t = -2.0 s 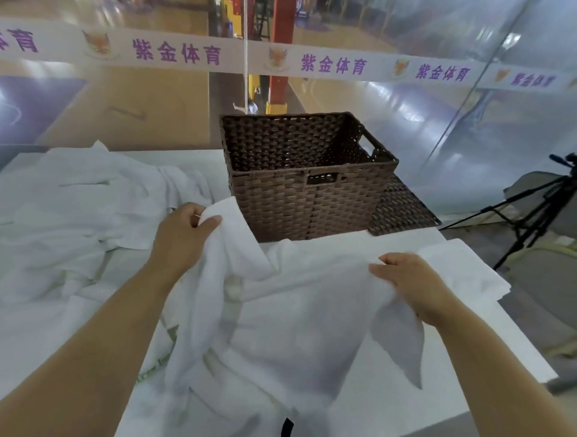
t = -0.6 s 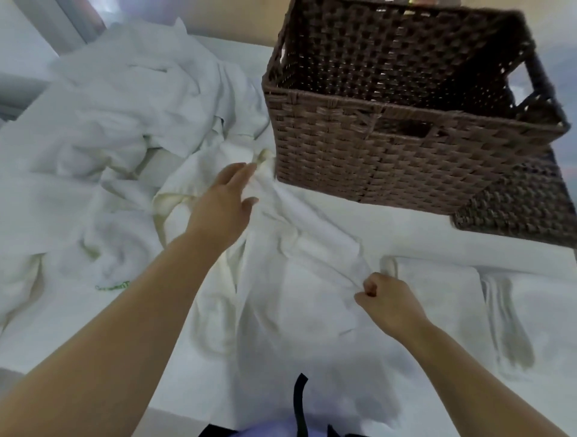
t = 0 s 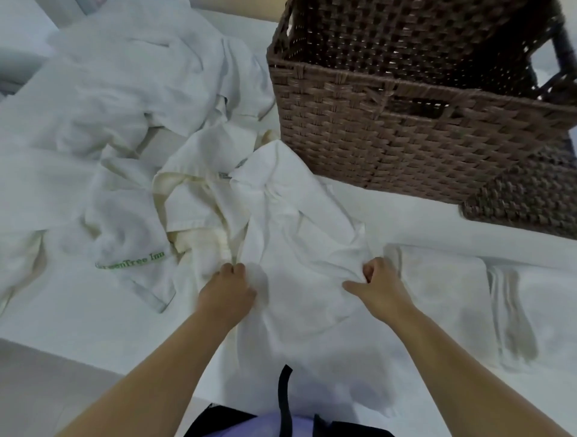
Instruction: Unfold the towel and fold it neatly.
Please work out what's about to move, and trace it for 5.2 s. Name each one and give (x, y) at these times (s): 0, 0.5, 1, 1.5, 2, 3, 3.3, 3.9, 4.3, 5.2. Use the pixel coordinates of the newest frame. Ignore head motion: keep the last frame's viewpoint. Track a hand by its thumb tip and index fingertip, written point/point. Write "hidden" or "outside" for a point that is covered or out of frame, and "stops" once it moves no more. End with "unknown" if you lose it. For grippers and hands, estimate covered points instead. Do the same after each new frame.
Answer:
white towel: (307, 279) (282, 287) (248, 322) (97, 412) outside (263, 315) (271, 308) (260, 303) (255, 313) (262, 301)
left hand: (253, 285)/(240, 269) (216, 269)/(207, 283) (159, 210)/(150, 213) outside outside (207, 179)/(204, 160) (241, 234)/(239, 231) (192, 328)/(175, 293) (177, 331)/(168, 327) (191, 331)/(196, 327)
right hand: (343, 283)/(365, 279) (347, 280)/(355, 298) (413, 286)/(432, 289) outside unknown

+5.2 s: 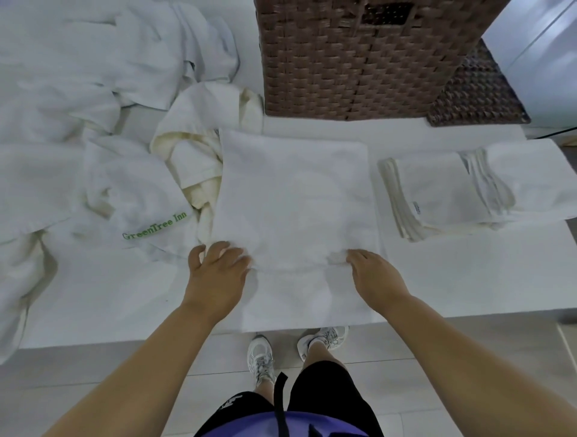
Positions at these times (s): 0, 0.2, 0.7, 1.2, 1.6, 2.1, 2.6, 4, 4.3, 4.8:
white towel: (296, 225) (298, 228) (298, 240) (300, 239) (300, 234) (329, 174) (387, 202) (368, 299) (348, 265) (324, 245)
left hand: (239, 271)/(241, 269) (241, 247)/(249, 246) (233, 340)/(244, 324) (249, 322)/(251, 316) (249, 299)/(253, 297) (238, 111)/(231, 123) (170, 1)/outside (276, 342)/(275, 351) (270, 237)/(274, 249) (269, 209)/(269, 210)
right hand: (358, 264)/(348, 254) (379, 238)/(373, 235) (385, 333)/(366, 322) (339, 336)/(352, 303) (366, 302)/(364, 302) (460, 130)/(463, 139) outside (430, 292)/(434, 302) (417, 225)/(407, 227) (385, 207)/(375, 206)

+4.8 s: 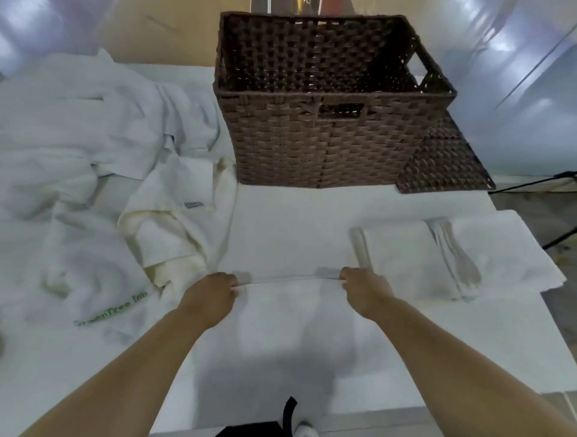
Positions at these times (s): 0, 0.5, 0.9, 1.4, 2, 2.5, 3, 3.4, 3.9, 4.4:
white towel: (288, 326) (285, 324) (289, 329) (277, 297) (293, 298) (292, 304) (312, 289) (314, 323) (304, 315) (304, 303)
left hand: (235, 284)/(236, 283) (238, 276)/(235, 277) (256, 290)/(276, 278) (240, 289)/(241, 288) (262, 280)/(247, 286) (259, 283)/(258, 265) (269, 288)/(267, 282) (273, 272)/(266, 258) (272, 319)/(258, 313) (281, 302)/(261, 280)
right hand: (353, 283)/(344, 279) (348, 276)/(341, 270) (326, 317)/(328, 305) (316, 270)/(290, 243) (324, 298)/(338, 295) (334, 295)/(342, 276) (352, 295)/(361, 288) (356, 276)/(364, 267) (336, 331)/(353, 314) (338, 313)/(353, 289)

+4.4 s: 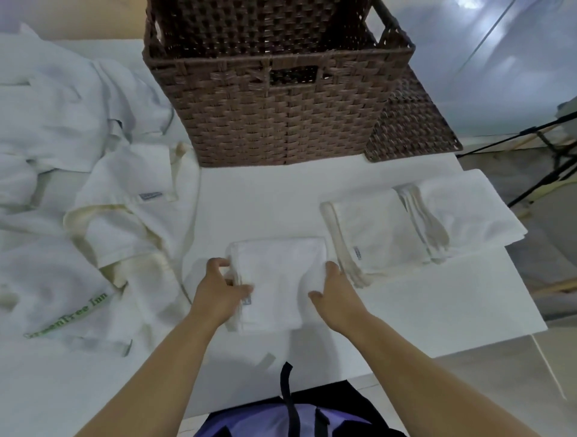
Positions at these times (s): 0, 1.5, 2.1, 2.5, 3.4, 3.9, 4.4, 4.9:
white towel: (278, 284) (386, 232) stops
cream towel: (135, 230) (135, 230) (135, 230) (133, 244) (188, 259) (186, 257) (224, 273) (242, 282)
left hand: (253, 286)/(231, 266) (262, 247)/(252, 243) (85, 302)/(71, 266) (63, 320)/(63, 291) (174, 272)/(167, 243) (155, 261)/(134, 238) (148, 229)/(141, 202) (191, 290)/(188, 273)
right hand: (313, 290)/(326, 264) (337, 220)/(330, 196) (154, 263)/(159, 235) (137, 246)/(134, 249) (288, 285)/(280, 270) (218, 249)/(220, 236) (302, 278)/(304, 287) (275, 256)/(288, 230)

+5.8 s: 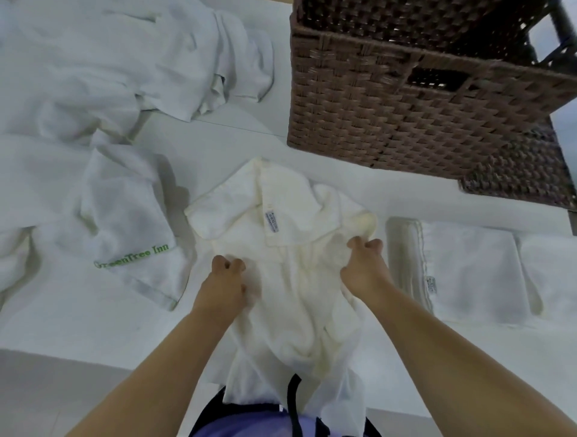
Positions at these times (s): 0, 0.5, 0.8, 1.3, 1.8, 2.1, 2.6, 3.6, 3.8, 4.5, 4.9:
cream towel: (288, 275) (294, 289) (293, 292) (263, 321) (238, 294) (220, 313) (222, 320) (216, 418) (227, 430) (269, 329) (284, 290)
left hand: (240, 284)/(239, 264) (244, 271)/(245, 267) (226, 272)/(239, 256) (164, 229)/(170, 200) outside outside outside outside outside (166, 203)/(164, 201) (223, 204)/(225, 202)
right hand: (350, 268)/(349, 243) (356, 274)/(358, 261) (369, 273)/(355, 258) (402, 236)/(395, 210) (563, 200)/(574, 172) (543, 219)/outside outside outside outside (427, 255)/(420, 261) (388, 227)/(387, 221)

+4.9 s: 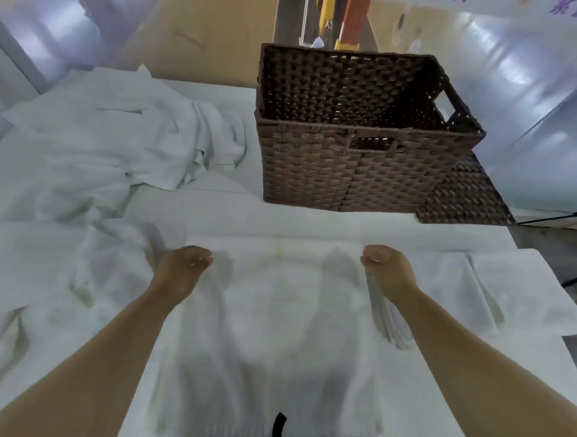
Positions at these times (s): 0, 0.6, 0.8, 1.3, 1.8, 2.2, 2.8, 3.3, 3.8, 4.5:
cream towel: (275, 333) (287, 304) (284, 309) (278, 323) (278, 324) (277, 323) (283, 326) (281, 321) (277, 316) (278, 332)
left hand: (211, 260)/(212, 258) (244, 294)/(244, 265) (242, 298)/(241, 267) (241, 390)/(247, 351) (209, 401)/(225, 376) (201, 379)/(222, 379) outside/(218, 416) (222, 412)/(215, 407) (229, 413)/(220, 403) (175, 277)/(162, 269)
right hand: (359, 261)/(357, 256) (332, 285)/(346, 258) (332, 287)/(341, 260) (320, 379)/(324, 349) (328, 390)/(327, 361) (345, 385)/(335, 363) (352, 431)/(346, 418) (322, 430)/(335, 397) (346, 398)/(348, 390) (430, 292)/(459, 294)

